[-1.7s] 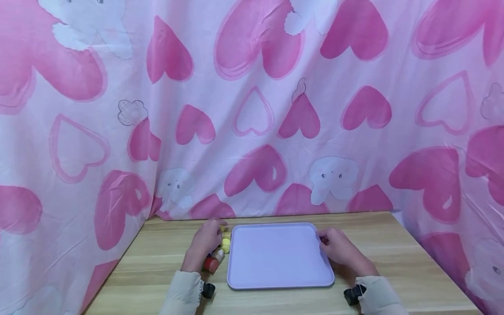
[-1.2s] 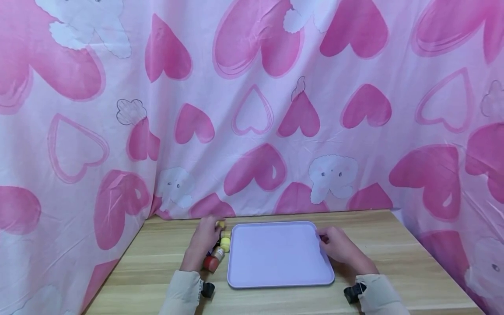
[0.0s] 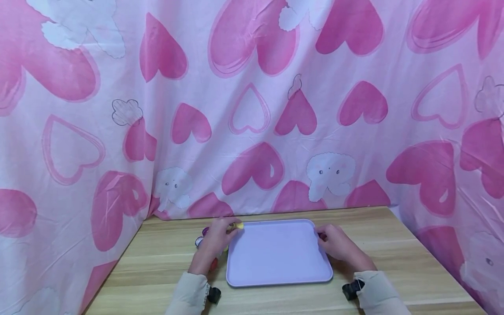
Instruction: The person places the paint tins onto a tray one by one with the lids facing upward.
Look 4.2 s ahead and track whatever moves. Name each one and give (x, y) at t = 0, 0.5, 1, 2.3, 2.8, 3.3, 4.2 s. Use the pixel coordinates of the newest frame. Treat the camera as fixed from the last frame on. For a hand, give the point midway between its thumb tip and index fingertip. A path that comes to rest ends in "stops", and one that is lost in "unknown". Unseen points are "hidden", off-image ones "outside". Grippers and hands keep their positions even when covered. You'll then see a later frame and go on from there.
left hand: (241, 228) (240, 227) (238, 229) (226, 233) (226, 231) (227, 231) (232, 230)

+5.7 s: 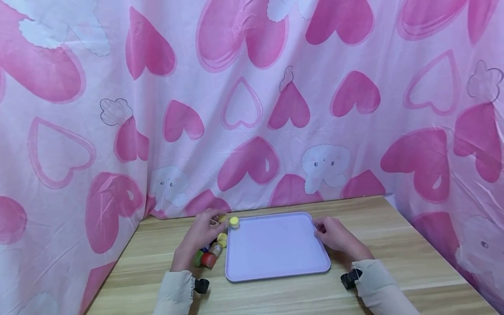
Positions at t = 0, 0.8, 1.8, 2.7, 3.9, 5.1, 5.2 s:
ochre paint tin: (223, 219) (239, 215) (243, 221) stops
left hand: (227, 220) (241, 214) (243, 222) (241, 223) (221, 218) (213, 226) (212, 226)

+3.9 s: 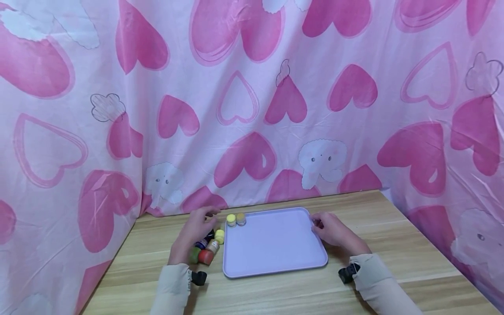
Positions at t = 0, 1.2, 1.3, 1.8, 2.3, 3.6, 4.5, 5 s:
purple paint tin: hidden (200, 222) (200, 222) (201, 219) (204, 215) (236, 213) (247, 209) (250, 215)
left hand: (218, 215) (210, 224) (209, 224) (209, 222) (212, 219) (239, 213) (251, 209) (253, 215)

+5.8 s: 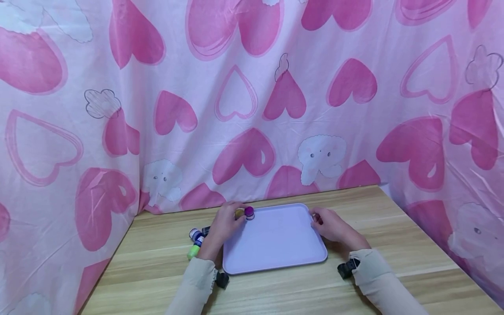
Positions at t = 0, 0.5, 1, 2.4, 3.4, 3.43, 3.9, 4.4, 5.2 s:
yellow paint tin: (219, 233) (219, 233) (219, 233) (219, 232) (224, 221) (224, 221) (224, 220) (228, 220) (242, 211)
left hand: (246, 213) (241, 208) (228, 209) (224, 233) (227, 222) (227, 222) (229, 223) (234, 221) (244, 211)

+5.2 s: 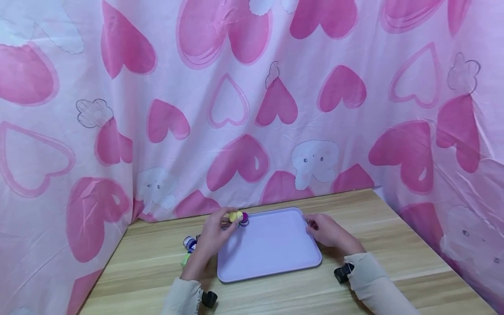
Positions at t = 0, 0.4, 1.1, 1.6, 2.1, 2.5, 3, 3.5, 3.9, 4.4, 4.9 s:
yellow paint tin: (235, 217) (240, 213) (250, 211) (253, 214) stops
left hand: (238, 217) (242, 213) (252, 212) (256, 214) (256, 217) (249, 214) (240, 218) (231, 224) (225, 227) (215, 231) (203, 233)

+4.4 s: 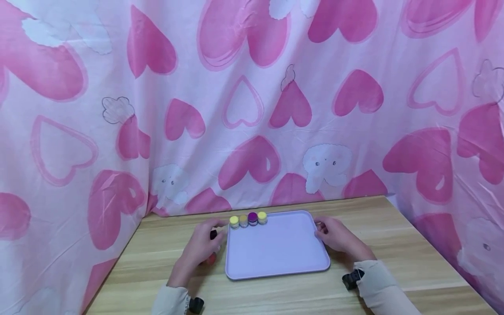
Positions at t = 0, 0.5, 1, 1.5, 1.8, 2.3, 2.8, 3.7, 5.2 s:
black paint tin: (213, 234) (213, 234) (210, 233) (211, 233) (213, 231) (217, 228) (223, 225) (237, 219) (270, 210)
left hand: (225, 229) (213, 231) (212, 232) (214, 233) (217, 231) (219, 225) (224, 227) (239, 221) (273, 212)

